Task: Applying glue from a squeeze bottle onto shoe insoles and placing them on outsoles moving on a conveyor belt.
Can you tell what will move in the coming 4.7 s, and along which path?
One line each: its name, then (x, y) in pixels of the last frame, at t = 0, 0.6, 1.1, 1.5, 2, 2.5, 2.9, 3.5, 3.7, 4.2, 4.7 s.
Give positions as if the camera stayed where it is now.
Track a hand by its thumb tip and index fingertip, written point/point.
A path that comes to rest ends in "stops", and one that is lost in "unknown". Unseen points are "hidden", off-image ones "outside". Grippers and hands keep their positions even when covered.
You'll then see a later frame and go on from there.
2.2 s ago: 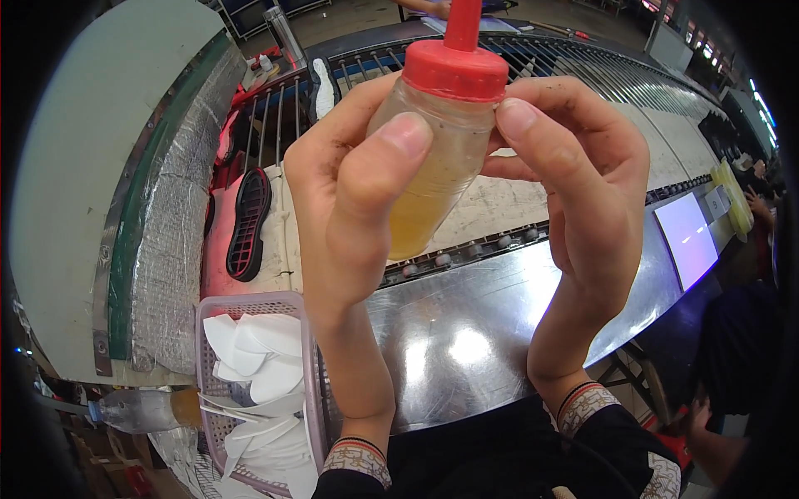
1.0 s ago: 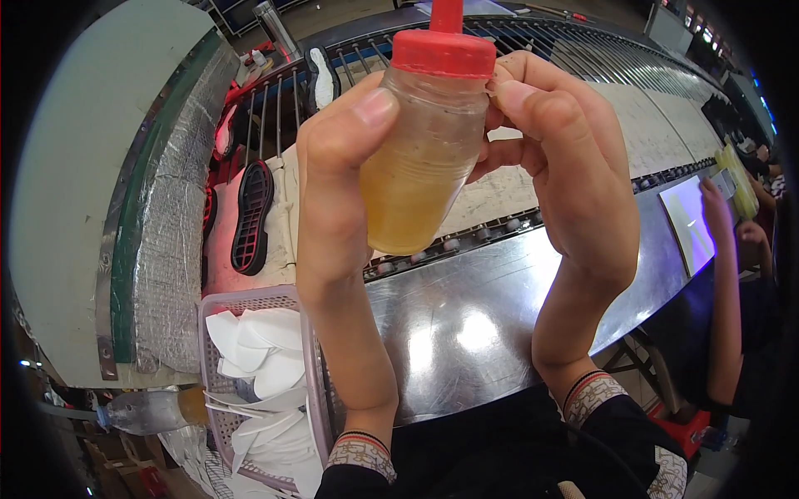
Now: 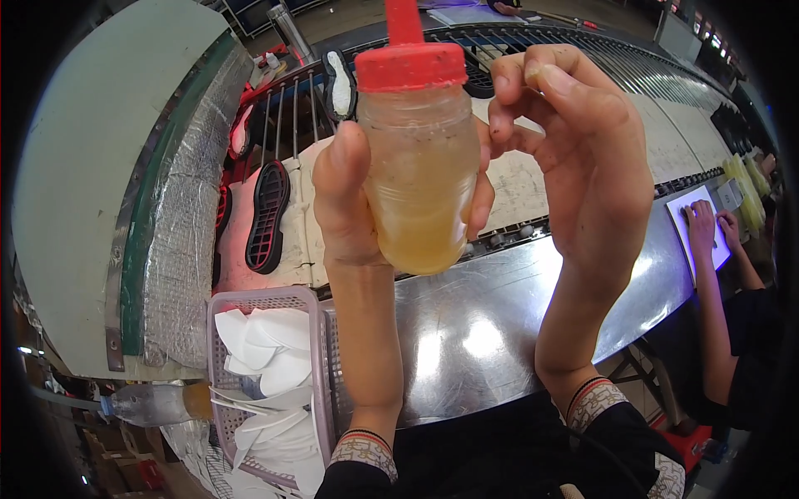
clear glue squeeze bottle with red nozzle cap: (419, 156) (442, 151) (446, 151) (450, 154) (446, 157) (453, 152) (456, 158) (453, 159) (453, 159) (451, 157) (461, 155)
left hand: (269, 142)/(455, 89) (422, 162)/(446, 71) (420, 160)/(454, 84) (423, 159)/(462, 85) (301, 145)/(457, 75) (446, 155)/(451, 71) (439, 166)/(450, 69) (436, 166)/(448, 77) (439, 171)/(446, 80) (438, 168)/(448, 77) (378, 130)/(479, 91)
right hand: (567, 74)/(523, 88) (538, 114)/(515, 102) (548, 104)/(513, 106) (576, 116)/(525, 108) (578, 124)/(532, 70) (558, 135)/(526, 112) (561, 150)/(520, 104) (551, 130)/(507, 104) (547, 132)/(511, 110) (531, 120)/(508, 108) (544, 101)/(508, 108)

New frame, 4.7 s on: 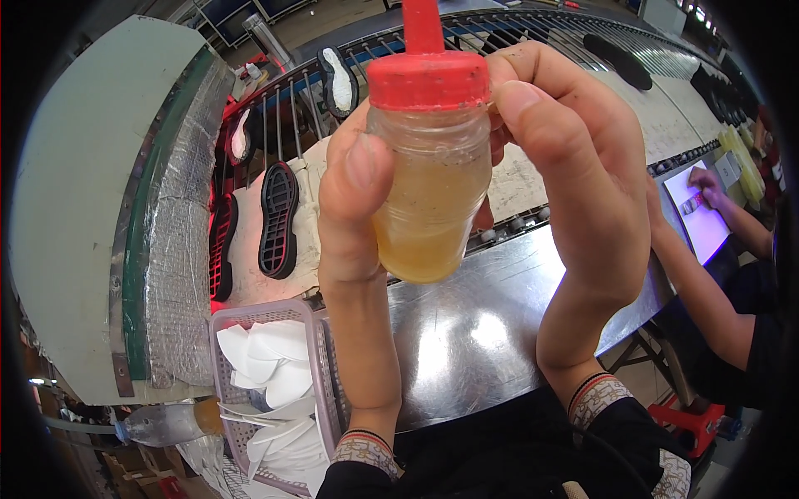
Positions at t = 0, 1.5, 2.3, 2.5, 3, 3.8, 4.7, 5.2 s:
clear glue squeeze bottle with red nozzle cap: (428, 162) (383, 158) (408, 169) (400, 171) (412, 173) (393, 211) (310, 198) (300, 211)
left hand: (324, 153)/(448, 85) (245, 165)/(408, 82) (378, 180)/(410, 89) (374, 183)/(412, 90) (311, 181)/(443, 98) (230, 202)/(464, 152) (174, 206)/(356, 105) (180, 251)/(357, 135)
right hand: (515, 91)/(479, 102) (548, 79)/(455, 36) (498, 129)/(468, 107) (479, 123)/(460, 107) (499, 117)/(470, 113) (502, 74)/(475, 90) (472, 215)/(436, 99) (546, 168)/(498, 91)

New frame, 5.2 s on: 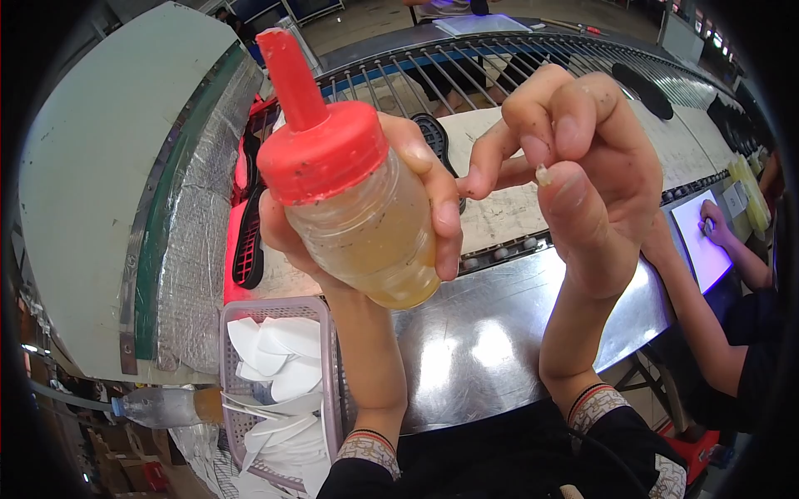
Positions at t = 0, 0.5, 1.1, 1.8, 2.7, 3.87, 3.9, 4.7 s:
clear glue squeeze bottle with red nozzle cap: (355, 206) (366, 197) (417, 173) (443, 175) (519, 196) (480, 283) (483, 281) (480, 288)
left hand: (229, 230)/(411, 146) (235, 171)/(425, 118) (247, 169)/(436, 84) (423, 195)/(428, 102) (506, 195)/(503, 127) (501, 306)/(479, 249) (506, 310)/(482, 248) (499, 294)/(471, 260)
right hand: (566, 188)/(531, 122) (570, 182)/(524, 162) (518, 161)/(500, 122) (510, 166)/(494, 131) (656, 191)/(635, 184) (512, 205)/(505, 203) (513, 205)/(507, 205) (486, 243)/(481, 265)

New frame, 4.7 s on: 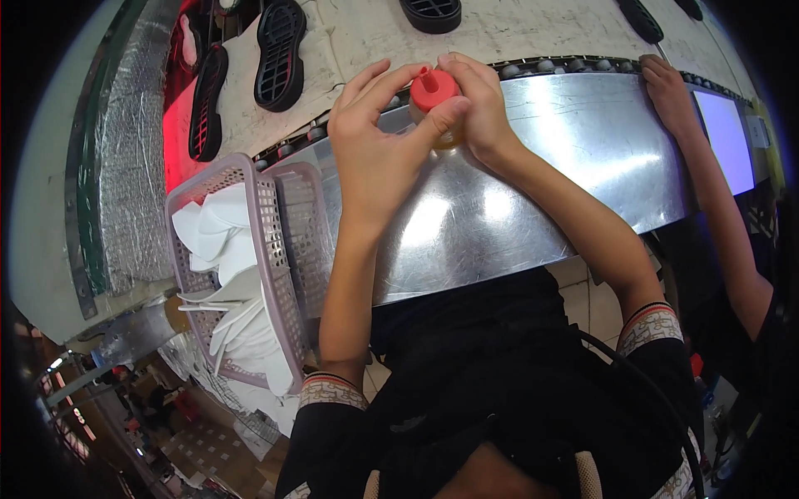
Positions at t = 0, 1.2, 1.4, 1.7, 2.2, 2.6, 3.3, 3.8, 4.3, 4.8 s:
clear glue squeeze bottle with red nozzle cap: (439, 112) (407, 115) (413, 117) (416, 125) (399, 97) (433, 87) (462, 73) (468, 108) (473, 114) (525, 106)
left hand: (463, 116)/(421, 75) (372, 71)/(394, 67) (381, 73)/(395, 68) (406, 78)/(398, 77) (345, 70)/(355, 64) (408, 89)/(382, 55) (458, 70)/(436, 48) (487, 109)/(456, 45) (499, 149)/(492, 79) (558, 152)/(576, 97)
right hand: (446, 59)/(442, 87) (434, 78)/(432, 102) (441, 82)/(437, 102) (437, 66)/(447, 80) (440, 57)/(425, 79) (467, 66)/(430, 65) (504, 36)/(478, 46) (427, 82)/(404, 105) (437, 74)/(415, 91) (479, 45)/(451, 61)

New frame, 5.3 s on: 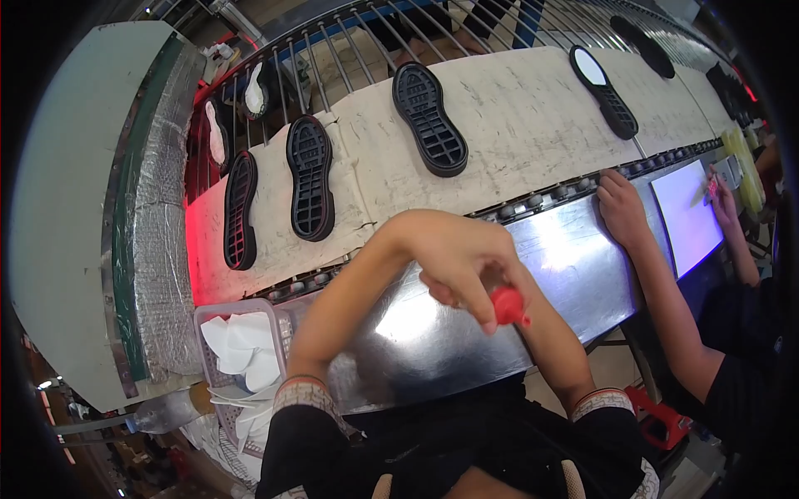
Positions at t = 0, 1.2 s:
clear glue squeeze bottle with red nozzle cap: (484, 284) (483, 240)
left hand: (489, 327)/(514, 305) (471, 112)/(463, 93)

